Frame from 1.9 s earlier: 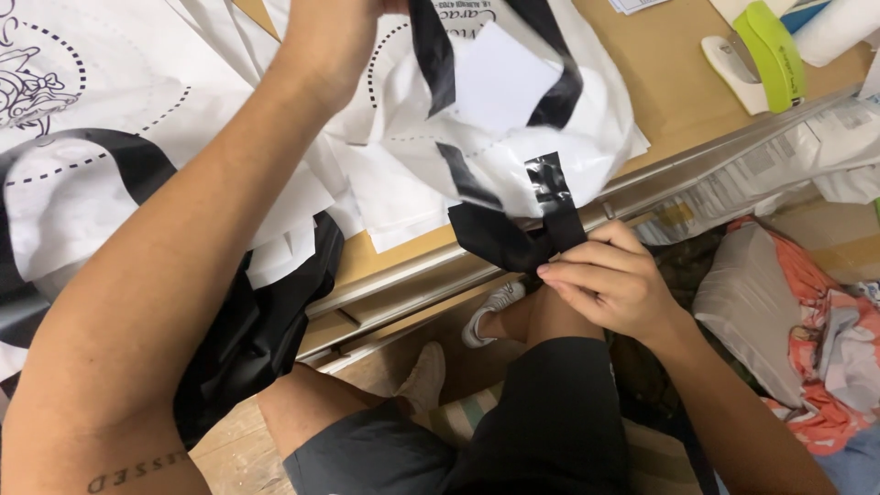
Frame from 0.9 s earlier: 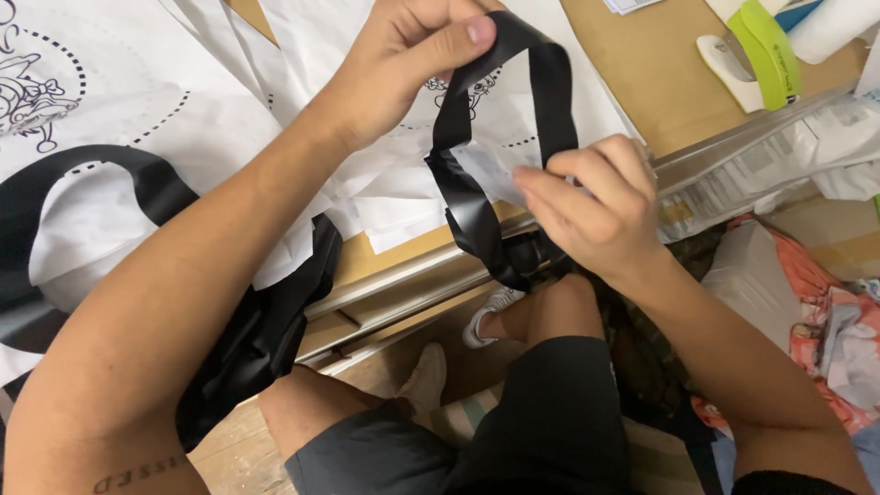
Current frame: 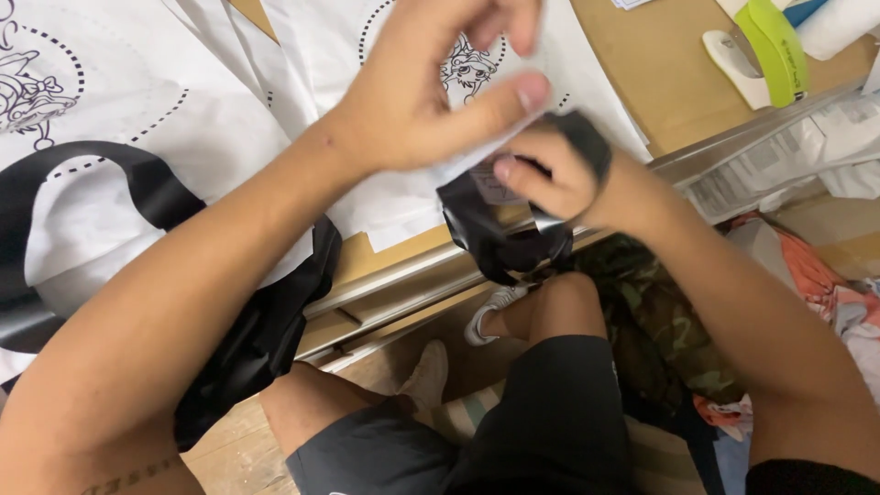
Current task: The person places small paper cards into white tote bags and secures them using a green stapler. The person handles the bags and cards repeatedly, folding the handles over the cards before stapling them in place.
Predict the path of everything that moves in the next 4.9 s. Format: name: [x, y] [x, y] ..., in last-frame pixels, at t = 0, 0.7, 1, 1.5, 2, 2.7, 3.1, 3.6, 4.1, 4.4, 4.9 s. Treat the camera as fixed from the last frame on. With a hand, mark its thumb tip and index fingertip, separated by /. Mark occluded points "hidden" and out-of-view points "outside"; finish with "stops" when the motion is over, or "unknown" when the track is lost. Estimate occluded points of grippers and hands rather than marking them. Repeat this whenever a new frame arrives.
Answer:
white tote bag with black handles: [474, 83] [449, 72] [432, 66] [435, 68] [443, 71] [443, 59] [446, 57] [445, 52] [464, 53] [465, 57] [443, 57]
small printed paper card: [498, 179] [514, 159] [501, 142] hidden hidden [532, 128] hidden hidden hidden hidden hidden
left hand: [540, 83]/[525, 60] [568, 243]/[522, 185] [556, 198]/[480, 189] [515, 203]/[490, 163] [500, 190]/[494, 173] [493, 160]/[477, 165] [494, 195]/[496, 135] [487, 134]/[479, 127] [509, 149]/[478, 142] [506, 158]/[480, 151] [464, 161]/[469, 176]
right hand: [498, 159]/[511, 165] [500, 98]/[459, 102] [513, 40]/[529, 84] [503, 120]/[532, 149] [491, 136]/[515, 142] [517, 129]/[505, 134] [527, 127]/[500, 124] [537, 136]/[525, 135] [538, 143]/[553, 155] [532, 156]/[530, 151] [529, 138]/[527, 138]

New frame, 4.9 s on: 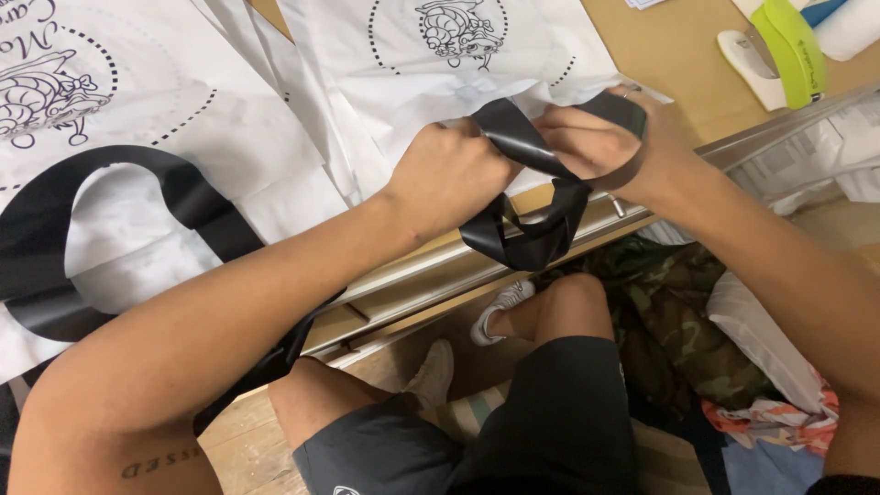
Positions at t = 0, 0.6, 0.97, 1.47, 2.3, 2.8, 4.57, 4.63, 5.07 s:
white tote bag with black handles: [461, 58] [464, 57] [463, 53] [464, 48] [483, 60] [480, 50] [473, 43] [473, 43] [468, 37]
green and white stapler: [780, 54] [780, 54] [780, 54] [780, 54] [780, 54] [772, 47] [798, 47] [798, 47] [777, 41]
left hand: [478, 160]/[482, 174] [491, 153]/[503, 158] [502, 152]/[500, 161] [517, 112]/[518, 121] [508, 112]/[479, 152] [510, 112]/[488, 143] [478, 126]/[494, 136] [475, 123]/[492, 134] [479, 116]/[493, 134]
right hand: [542, 138]/[541, 138] [557, 153]/[531, 139] [617, 35]/[570, 12] [574, 11]/[545, 47] unknown

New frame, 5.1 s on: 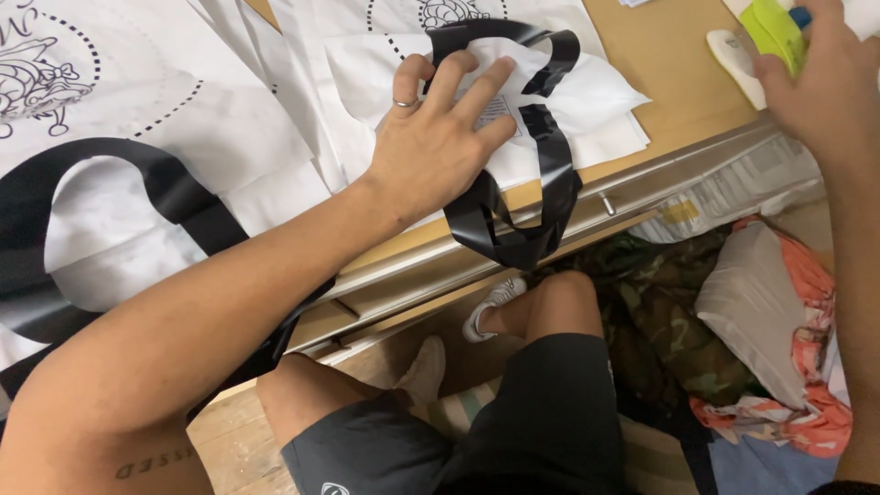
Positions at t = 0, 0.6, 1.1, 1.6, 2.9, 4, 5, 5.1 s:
white tote bag with black handles: [461, 34] [459, 38] [462, 40] [466, 40] [466, 37] [464, 37] [483, 46] [479, 45]
small printed paper card: [499, 115] [498, 115] [495, 122] [492, 114] [490, 116] [495, 135] hidden hidden
green and white stapler: [766, 44] [539, 149] [520, 139] [520, 134] [524, 141] [535, 141] [736, 55] [765, 74]
left hand: [471, 114]/[485, 132] [479, 104]/[483, 127] [480, 112]/[492, 139] [474, 112]/[489, 141] [480, 123]/[459, 142] [512, 152]/[475, 105] [364, 59]/[367, 34] [363, 46]/[371, 49]
right hand: [769, 60]/[803, 1] [564, 179]/[553, 127] [533, 169]/[536, 115] [555, 138]/[517, 110] [542, 148]/[516, 117] [516, 161]/[516, 112] [716, 65]/[716, 27] [642, 82]/[635, 64]

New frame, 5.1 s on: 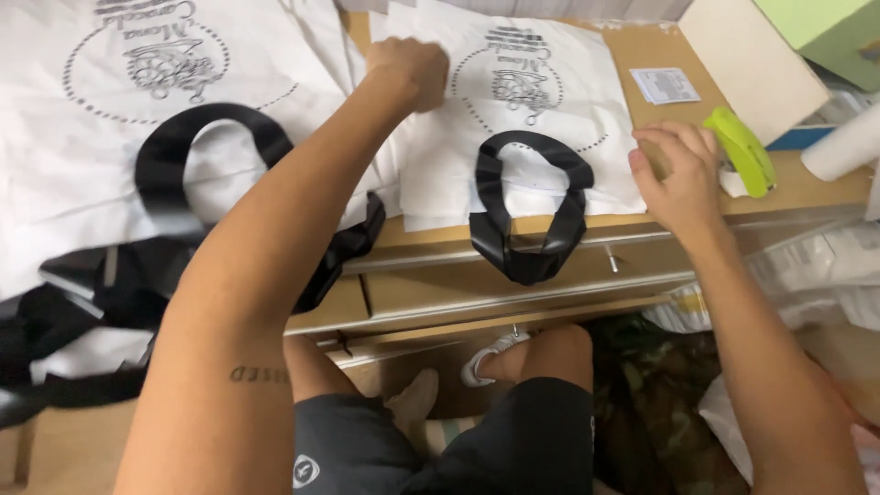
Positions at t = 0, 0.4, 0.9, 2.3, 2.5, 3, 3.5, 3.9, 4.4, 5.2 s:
white tote bag with black handles: [516, 103] [474, 81] [144, 59] [122, 96] stops
left hand: [425, 86]/[430, 90] [413, 13]/[415, 9] outside [327, 148]/[315, 91] [381, 102]/[349, 60] [413, 11]/[417, 17] [414, 44]/[406, 77] [392, 65]/[370, 99] [406, 68]/[380, 91] [408, 48]/[388, 79]
right hand: [642, 151]/[639, 137] [678, 127]/[666, 122] [687, 131]/[671, 122] [691, 127]/[697, 143] [684, 115]/[691, 134] [656, 111]/[671, 134] [652, 112]/[670, 135] [655, 110]/[672, 130] [650, 99]/[656, 126] [636, 84]/[647, 76]

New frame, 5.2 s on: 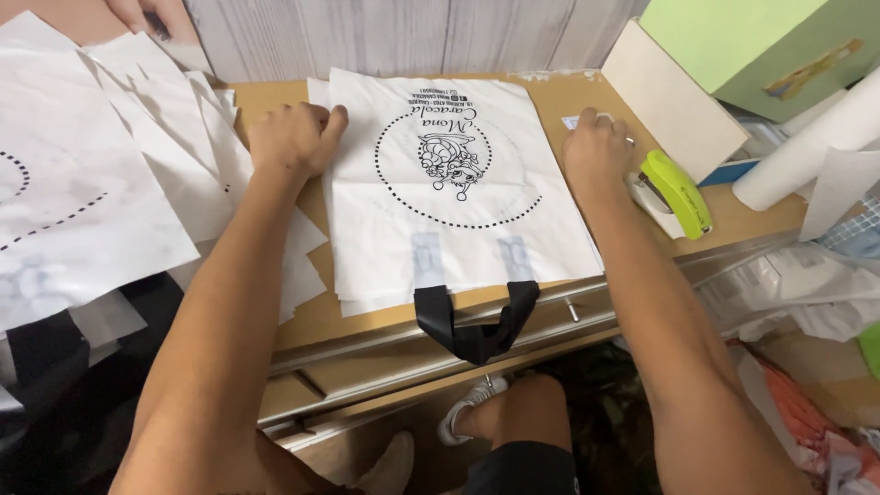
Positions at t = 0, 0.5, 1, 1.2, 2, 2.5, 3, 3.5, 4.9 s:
small printed paper card: [572, 124] [570, 122] [572, 115] [558, 115] [511, 174] [532, 187] [564, 184] [529, 282] [439, 260]
left hand: [345, 113]/[328, 142] [346, 108]/[336, 140] [345, 103]/[333, 142] [352, 99]/[337, 136] [415, 155]/[398, 167] [375, 122]/[350, 133] [478, 279]/[470, 267] [484, 245]/[483, 237] [494, 242]/[492, 239]
right hand: [579, 133]/[588, 125] [581, 131]/[587, 130] [594, 118]/[593, 118] [596, 107]/[593, 104] [538, 163]/[544, 143] [544, 153]/[541, 142] [567, 141]/[563, 126] [516, 244]/[530, 228] [501, 266]/[496, 266]

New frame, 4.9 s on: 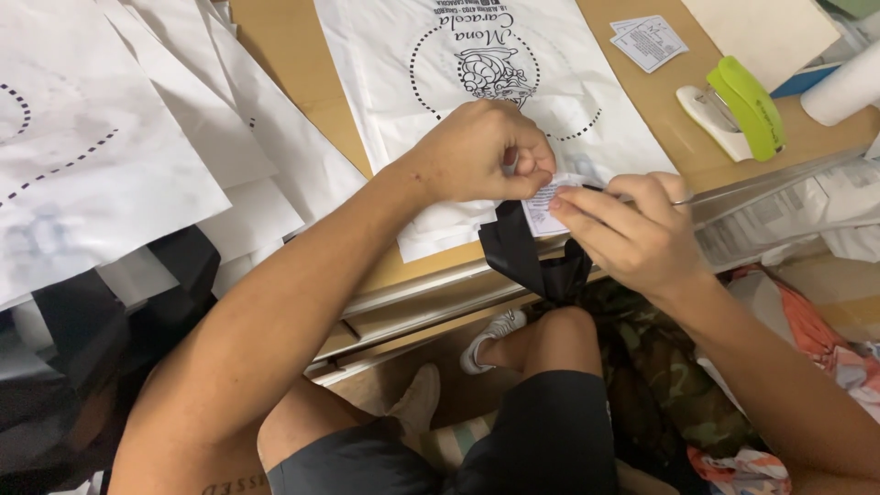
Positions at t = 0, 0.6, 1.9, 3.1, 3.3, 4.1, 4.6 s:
small printed paper card: [550, 205] [548, 204] [557, 171] hidden hidden hidden hidden
left hand: [549, 178]/[546, 175] [549, 185]/[549, 176] [547, 149]/[549, 150] [558, 158]/[549, 157] [556, 129]/[534, 166] [554, 138]/[537, 164] [529, 64]/[537, 70]
right hand: [564, 206]/[556, 206] [563, 190]/[552, 196] [572, 288]/[581, 262] [596, 157]/[622, 126] [582, 182]/[608, 133] [620, 139]/[603, 151] [572, 257]/[582, 267]

